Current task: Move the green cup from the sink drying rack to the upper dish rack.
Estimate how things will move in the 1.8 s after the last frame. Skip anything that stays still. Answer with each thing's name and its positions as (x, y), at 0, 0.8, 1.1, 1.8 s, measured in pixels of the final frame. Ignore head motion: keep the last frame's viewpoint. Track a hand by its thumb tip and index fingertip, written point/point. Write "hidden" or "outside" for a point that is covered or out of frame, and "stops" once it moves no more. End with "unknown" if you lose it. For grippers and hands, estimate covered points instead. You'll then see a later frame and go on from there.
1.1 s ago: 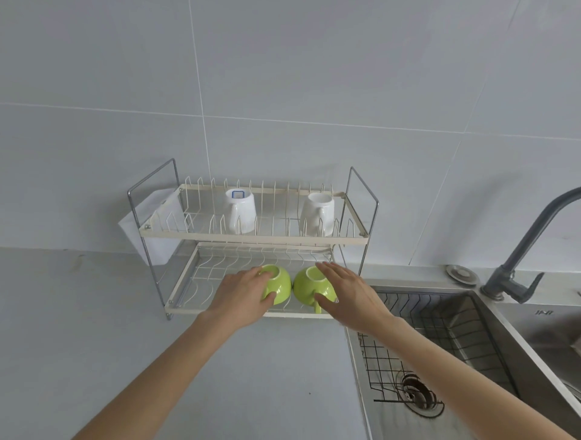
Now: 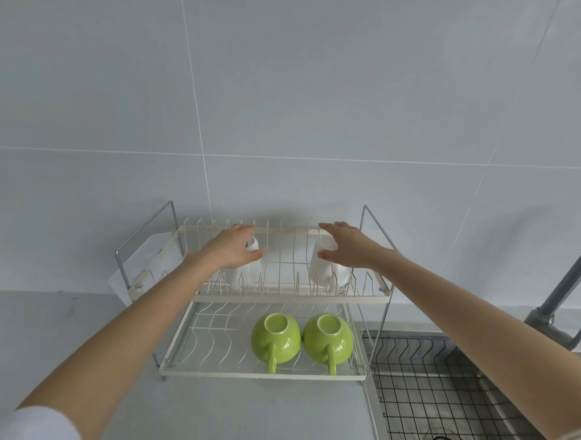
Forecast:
white mug with blue mark on base: (243, 264) (291, 263) stops
left hand: (262, 253)/(255, 230) (307, 259)/(304, 230) (312, 257)/(308, 229) (312, 260)/(304, 224)

